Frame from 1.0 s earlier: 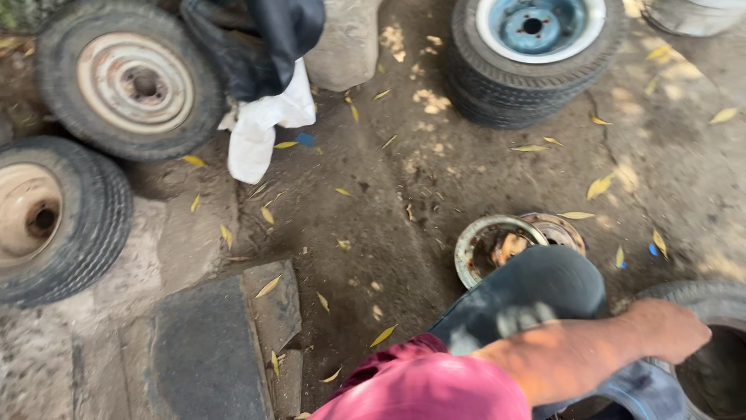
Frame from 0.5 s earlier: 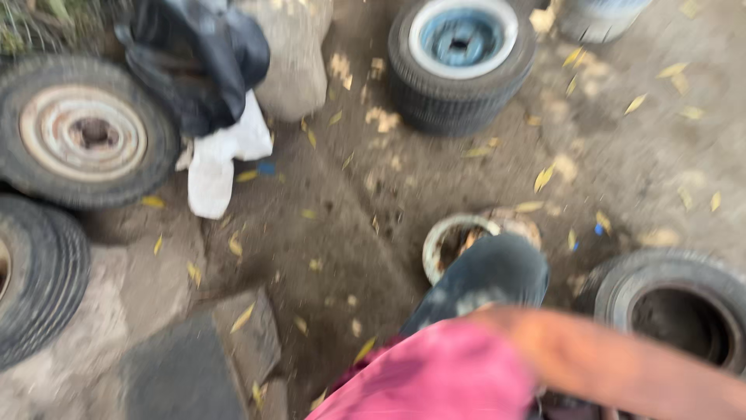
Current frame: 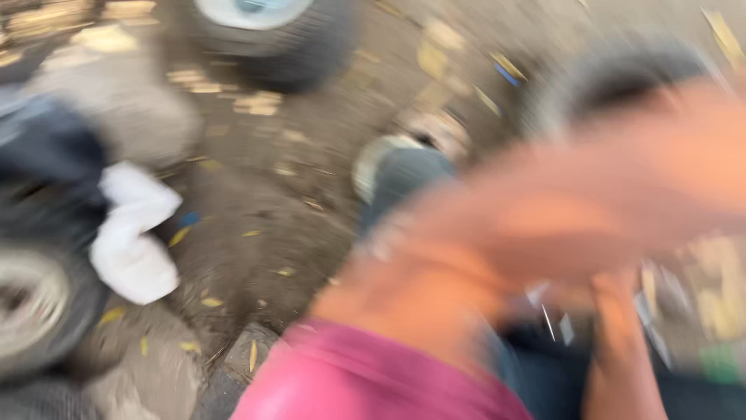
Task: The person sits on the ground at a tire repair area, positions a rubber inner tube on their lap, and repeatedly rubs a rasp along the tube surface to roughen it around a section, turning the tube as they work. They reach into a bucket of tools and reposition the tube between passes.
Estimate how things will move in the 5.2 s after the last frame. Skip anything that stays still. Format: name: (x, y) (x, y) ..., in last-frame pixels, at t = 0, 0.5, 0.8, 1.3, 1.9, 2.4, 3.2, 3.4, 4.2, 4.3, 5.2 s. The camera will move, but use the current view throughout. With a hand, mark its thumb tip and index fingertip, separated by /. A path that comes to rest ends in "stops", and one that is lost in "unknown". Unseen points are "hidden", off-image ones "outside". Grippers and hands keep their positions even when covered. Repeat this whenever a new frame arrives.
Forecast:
black rubber inner tube: (554, 321) (539, 252) (553, 265) (551, 266) stops
reddish sanding rasp: hidden (564, 258) (537, 261) (558, 251) (524, 260) (584, 248) (557, 256) (587, 247) (570, 253) (541, 266) (576, 251)
left hand: (687, 265)/(694, 247) (537, 201)/(530, 171) (541, 224)/(543, 217) (542, 234)/(541, 226) (543, 232)/(550, 227) (538, 235)/(539, 227) (541, 233)/(548, 228) (539, 233)/(537, 223) (541, 233)/(545, 227) (543, 231)/(554, 229) (535, 234)/(537, 228)
right hand: (594, 225)/(608, 221) (588, 227)/(597, 227) (564, 229)/(573, 227) (595, 227)/(599, 224) (573, 228)/(583, 228) (606, 233)/(613, 234) (606, 231)/(613, 232) (606, 230)/(616, 235) (610, 230)/(615, 230) (581, 229)/(588, 225) (608, 226)/(615, 227)

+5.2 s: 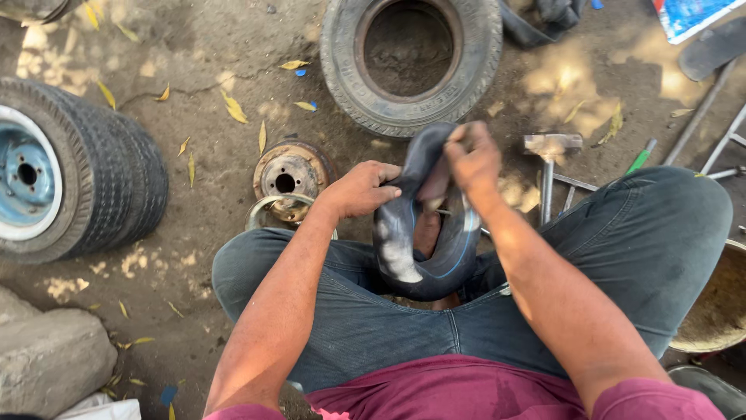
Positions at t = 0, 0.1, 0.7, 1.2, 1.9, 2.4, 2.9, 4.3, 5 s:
reddish sanding rasp: (438, 178) (419, 196) (413, 212) (433, 172) (435, 174) (411, 221) (423, 185) (428, 191) (428, 184)
left hand: (396, 194)/(396, 186) (399, 191)/(388, 183) (399, 186)/(390, 181) (400, 187)/(396, 182) (397, 190)/(396, 187) (396, 191)/(397, 187) (396, 192)/(395, 188) (393, 192)/(380, 197) (392, 198)/(390, 195)
right hand: (442, 140)/(448, 136) (423, 155)/(428, 148) (422, 158)/(425, 153) (440, 144)/(445, 140) (443, 153)/(447, 148) (418, 164)/(424, 154) (436, 154)/(438, 150) (435, 161)/(440, 155) (443, 145)/(452, 141)

